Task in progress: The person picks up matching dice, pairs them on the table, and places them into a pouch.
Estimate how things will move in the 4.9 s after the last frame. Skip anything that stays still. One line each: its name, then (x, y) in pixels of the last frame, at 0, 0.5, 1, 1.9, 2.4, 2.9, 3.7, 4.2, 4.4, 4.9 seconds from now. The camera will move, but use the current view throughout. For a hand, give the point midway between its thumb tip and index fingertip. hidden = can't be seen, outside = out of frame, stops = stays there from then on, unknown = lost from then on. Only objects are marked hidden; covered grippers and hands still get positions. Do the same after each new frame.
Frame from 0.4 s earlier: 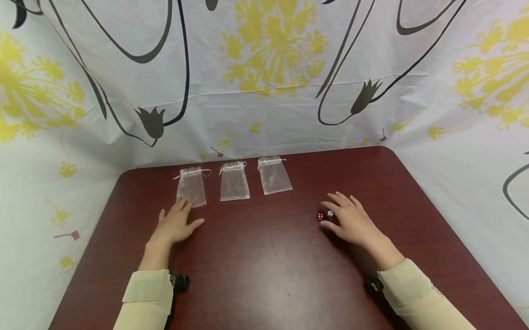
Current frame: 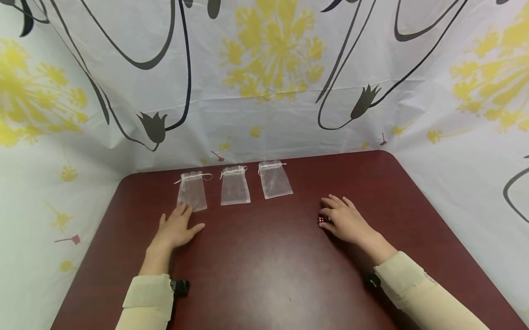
red die: (321, 219) (319, 219) (308, 215) (274, 226) (254, 240) (252, 248) stops
right hand: (326, 220) (323, 220) (312, 216) (277, 227) (258, 241) (256, 250) (282, 220) (296, 207) (308, 206) (342, 202)

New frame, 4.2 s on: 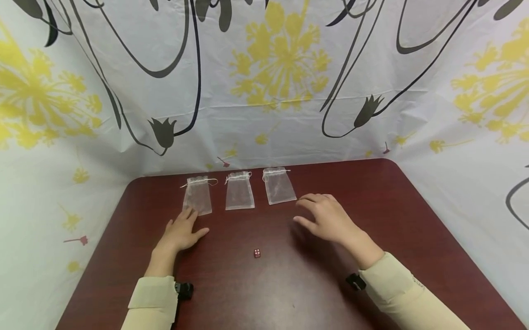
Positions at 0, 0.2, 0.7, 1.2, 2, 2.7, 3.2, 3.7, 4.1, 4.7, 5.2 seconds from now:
red die: (355, 231) (355, 231) (355, 231) (355, 231) (360, 227) (357, 216) (338, 213) (315, 215) (300, 218) (287, 221) (276, 246)
right hand: (300, 212) (312, 211) (345, 208) (357, 212) (361, 230) (359, 218) (341, 215) (318, 217) (302, 221) (290, 225) (280, 248)

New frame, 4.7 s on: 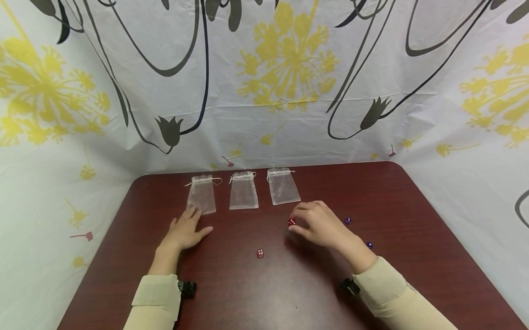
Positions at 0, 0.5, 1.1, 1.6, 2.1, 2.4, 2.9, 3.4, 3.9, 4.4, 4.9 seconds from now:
red die: (292, 222) (280, 247) (277, 248) stops
sheer white drawstring pouch: (202, 195) (202, 195) (202, 195) (202, 195) (202, 195) (202, 196) (204, 197) (213, 190) (228, 188) (251, 197) (260, 202)
left hand: (211, 218) (210, 218) (210, 215) (200, 199) (196, 190) (197, 195) (200, 198) (209, 191) (224, 189) (245, 198) (253, 205)
right hand: (294, 226) (284, 249) (282, 251) (280, 235) (277, 224) (273, 214) (272, 202) (274, 197) (275, 193) stops

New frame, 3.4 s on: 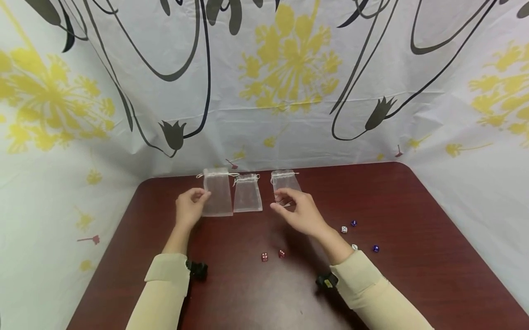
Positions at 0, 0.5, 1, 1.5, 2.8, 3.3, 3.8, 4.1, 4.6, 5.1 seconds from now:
sheer white drawstring pouch: (217, 192) (231, 191) (254, 200) (262, 206) (268, 216) (259, 216) (258, 210) (249, 208) stops
left hand: (212, 193) (227, 192) (248, 201) (256, 208) (256, 206) (252, 198) (254, 202) (243, 200) stops
right hand: (277, 200) (278, 196) (277, 192) (278, 192) (278, 195) (273, 196) (271, 199) (276, 207) (270, 231) (263, 248)

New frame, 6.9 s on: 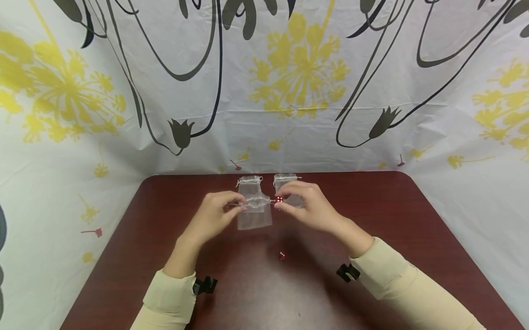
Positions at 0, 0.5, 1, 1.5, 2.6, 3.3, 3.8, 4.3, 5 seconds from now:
red die: (279, 199) (265, 199) (253, 236) (254, 233) (251, 232) (250, 232) (250, 233) (250, 232) (259, 236)
red die: (282, 256) (282, 256) (282, 256) (282, 256) (282, 256) (281, 253) (284, 232) (288, 202) (268, 203)
sheer white drawstring pouch: (255, 213) (263, 221) (256, 224) (255, 219) (252, 219) (251, 219) (251, 220) (252, 219) (260, 225)
left hand: (252, 207) (262, 212) (259, 211) (253, 210) (250, 210) (250, 210) (250, 211) (251, 210) (260, 214)
right hand: (280, 203) (266, 203) (271, 198) (289, 203) (279, 241) (282, 257) (285, 234) (288, 206) (270, 204)

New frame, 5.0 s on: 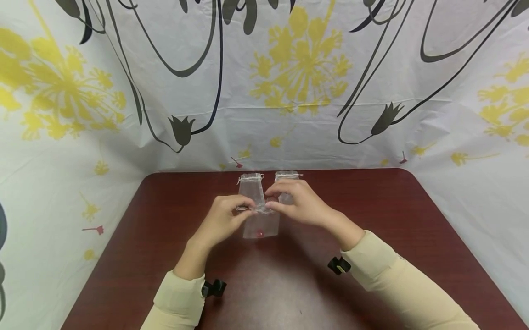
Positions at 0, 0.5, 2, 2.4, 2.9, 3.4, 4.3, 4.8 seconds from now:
red die: (260, 234) (256, 232) (247, 226) (224, 222) (194, 214) (193, 212) hidden hidden
red die: (269, 201) (269, 232) (258, 220) (234, 217) (204, 211) (204, 207) (204, 207) hidden
sheer white drawstring pouch: (261, 223) (260, 221) (246, 211) (217, 206) (187, 197) (194, 189) stops
left hand: (261, 211) (258, 210) (222, 197) (199, 193) (175, 184) (174, 170) (214, 184) (232, 192)
right hand: (271, 202) (278, 212) (277, 201) (248, 201) (214, 195) (215, 178) (249, 181) (294, 188)

